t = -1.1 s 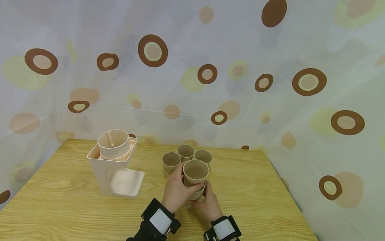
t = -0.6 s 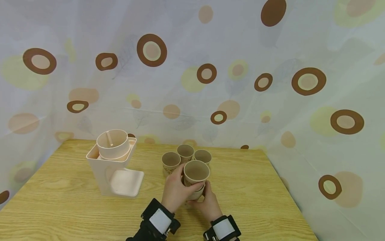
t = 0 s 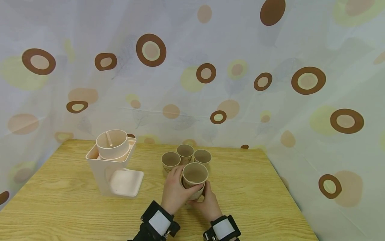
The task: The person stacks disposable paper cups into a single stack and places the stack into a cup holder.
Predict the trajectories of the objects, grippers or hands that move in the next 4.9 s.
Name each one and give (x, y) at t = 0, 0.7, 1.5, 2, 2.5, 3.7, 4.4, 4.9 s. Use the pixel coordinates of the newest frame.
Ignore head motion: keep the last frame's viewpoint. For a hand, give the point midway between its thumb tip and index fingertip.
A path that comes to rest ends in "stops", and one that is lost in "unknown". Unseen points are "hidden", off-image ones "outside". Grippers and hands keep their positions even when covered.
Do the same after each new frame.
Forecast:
left hand: (200, 173) (199, 176) (198, 177) (199, 176) (197, 175) (171, 160) (175, 161) (171, 162)

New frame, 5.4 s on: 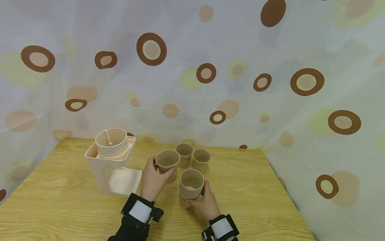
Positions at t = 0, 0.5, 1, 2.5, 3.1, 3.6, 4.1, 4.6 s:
brown paper cup: (168, 164) (179, 158) (191, 162) (195, 170) (195, 172) stops
left hand: (173, 160) (184, 155) (197, 158) (200, 166) (200, 169) stops

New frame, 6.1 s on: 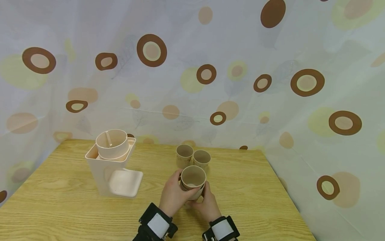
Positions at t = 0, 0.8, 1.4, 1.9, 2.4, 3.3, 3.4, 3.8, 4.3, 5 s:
stack of brown paper cups: (193, 196) (192, 194) (192, 193) (191, 190) (192, 188) (190, 186) (190, 186) (190, 185) stops
brown paper cup: (202, 159) (202, 159) (202, 159) (202, 159) (202, 159) (201, 162) (203, 163) (210, 164) (211, 160) (196, 162)
right hand: (197, 186) (197, 187) (197, 187) (197, 187) (216, 172) (208, 157) (211, 158) (218, 156) (220, 151) (208, 153)

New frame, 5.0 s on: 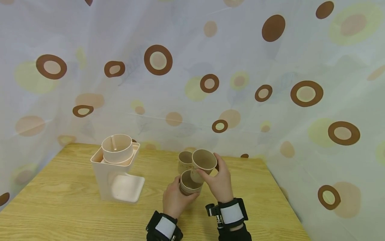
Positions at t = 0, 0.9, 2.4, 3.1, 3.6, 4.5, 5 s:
stack of brown paper cups: (190, 189) (189, 189) (189, 190) (190, 189) (190, 188) (177, 183) (177, 183)
brown paper cup: (203, 165) (193, 172) (192, 177) (192, 179) (192, 180) (177, 176) (178, 176)
left hand: (196, 182) (196, 182) (195, 182) (194, 182) (195, 182) (182, 178) (182, 179)
right hand: (210, 159) (199, 166) (198, 173) (199, 176) (199, 176) (196, 157) (191, 156)

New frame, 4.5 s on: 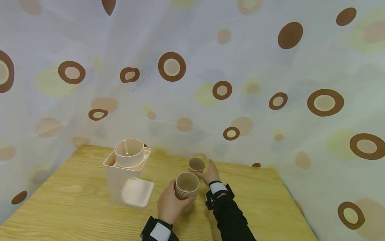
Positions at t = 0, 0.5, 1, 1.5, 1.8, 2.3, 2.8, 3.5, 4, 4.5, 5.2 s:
stack of brown paper cups: (186, 190) (187, 189) (188, 190) (193, 191) stops
brown paper cup: (188, 183) (189, 183) (189, 183) (194, 184) (197, 183) (197, 182) (194, 182) hidden hidden hidden hidden
brown paper cup: (197, 167) (196, 167) (208, 170) (217, 170) (220, 168) (217, 167) (208, 170) (202, 171) (199, 175) (198, 178) (198, 180)
left hand: (192, 185) (192, 186) (193, 186) (197, 187) stops
right hand: (206, 164) (201, 162) (214, 166) (222, 164) (225, 162) (222, 161) (214, 164) (208, 166) (205, 169) (204, 172) (203, 176)

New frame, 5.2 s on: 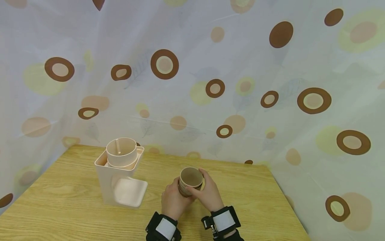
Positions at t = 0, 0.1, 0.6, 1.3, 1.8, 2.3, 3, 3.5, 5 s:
stack of brown paper cups: (188, 189) (188, 190) (189, 189) (190, 188) (190, 187) (190, 187) (189, 187) (184, 179) (147, 145)
brown paper cup: (191, 178) (191, 178) (191, 180) (191, 180) (192, 180) (192, 180) (190, 179) (186, 170) (147, 128)
left hand: (193, 183) (193, 183) (193, 184) (193, 183) (194, 185) (194, 185) (192, 184) (188, 177) (153, 143)
right hand: (197, 174) (197, 175) (197, 176) (197, 176) (197, 176) (199, 176) (211, 179) stops

